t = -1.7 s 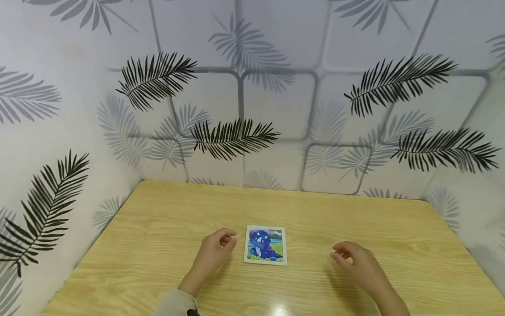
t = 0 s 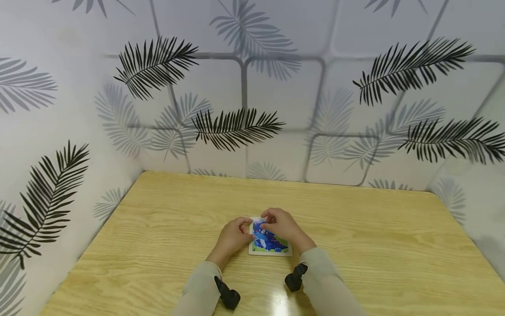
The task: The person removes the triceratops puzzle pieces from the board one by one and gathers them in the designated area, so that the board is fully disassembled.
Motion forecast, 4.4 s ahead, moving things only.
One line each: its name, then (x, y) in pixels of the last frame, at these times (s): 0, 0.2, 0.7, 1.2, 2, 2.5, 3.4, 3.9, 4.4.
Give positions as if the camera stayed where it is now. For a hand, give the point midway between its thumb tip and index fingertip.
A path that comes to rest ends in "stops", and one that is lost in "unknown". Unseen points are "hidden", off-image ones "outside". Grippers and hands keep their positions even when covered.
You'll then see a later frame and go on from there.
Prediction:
blue and lilac corner puzzle piece: (259, 226) (259, 226) (259, 226) (259, 226) (259, 226) (261, 223) (304, 220) (306, 225) (307, 225)
right hand: (262, 216) (261, 218) (259, 220) (260, 221) (261, 215) (265, 213) (303, 211) (306, 215) (308, 214)

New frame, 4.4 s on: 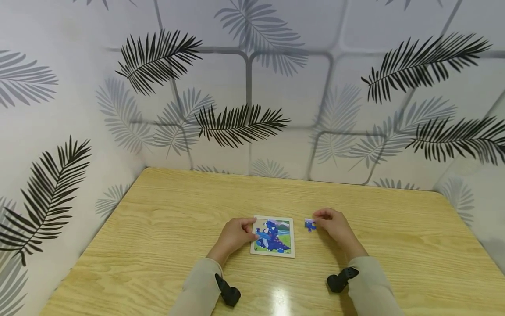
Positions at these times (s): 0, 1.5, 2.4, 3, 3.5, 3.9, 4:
right hand: (311, 213) (278, 213) (267, 220) (267, 221) (268, 221) (269, 217) (271, 214)

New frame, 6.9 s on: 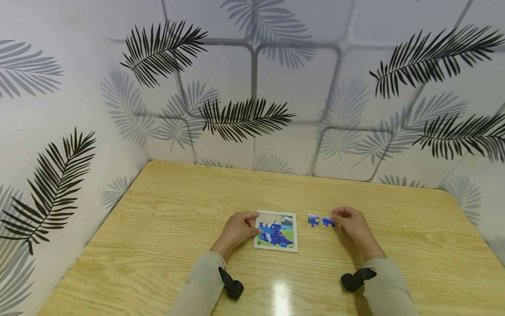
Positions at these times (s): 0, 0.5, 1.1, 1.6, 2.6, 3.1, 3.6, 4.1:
right hand: (326, 210) (326, 207) (301, 210) (286, 214) stops

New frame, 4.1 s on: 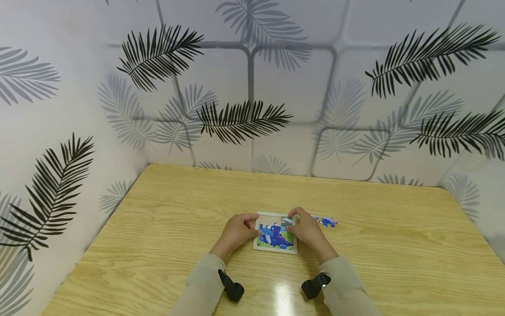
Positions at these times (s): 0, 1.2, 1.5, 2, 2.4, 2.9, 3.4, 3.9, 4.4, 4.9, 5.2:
mountain and lake corner puzzle piece: (287, 222) (287, 220) (288, 219) (305, 218) (328, 216) (343, 221) (345, 224) stops
right hand: (286, 217) (287, 214) (289, 212) (304, 209) (325, 208) (340, 214) (343, 216) (343, 217) (340, 213) (319, 211) (303, 211)

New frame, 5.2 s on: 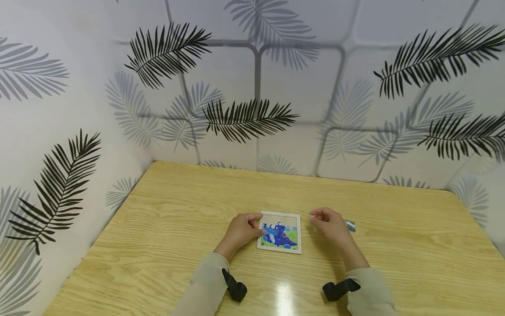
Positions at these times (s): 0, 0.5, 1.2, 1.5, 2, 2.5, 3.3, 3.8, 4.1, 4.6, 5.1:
light blue edge puzzle piece: (269, 231) (269, 231) (269, 231) (268, 231) (269, 229) (269, 230) (308, 232) (321, 240) (320, 240) (325, 240) (325, 240)
right hand: (308, 212) (283, 215) (270, 223) (270, 224) (272, 224) (274, 222) (309, 222) (321, 230) (320, 229) (318, 228) (296, 222)

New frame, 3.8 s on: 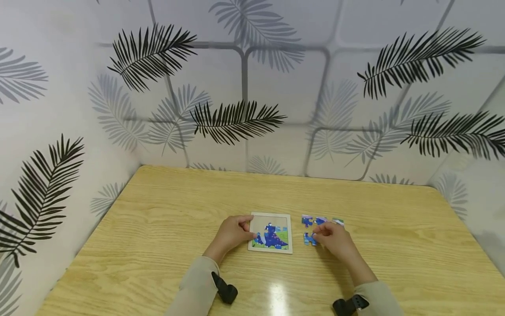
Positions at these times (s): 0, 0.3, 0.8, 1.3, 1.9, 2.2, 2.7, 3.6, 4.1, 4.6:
dark blue four-tab puzzle piece: (270, 231) (270, 231) (270, 231) (270, 231) (270, 231) (270, 230) (270, 230) (271, 229) (272, 227) (295, 227)
right hand: (311, 228) (310, 228) (308, 227) (286, 222) (271, 222) (269, 224) (269, 224) (270, 222) (272, 217) (296, 216)

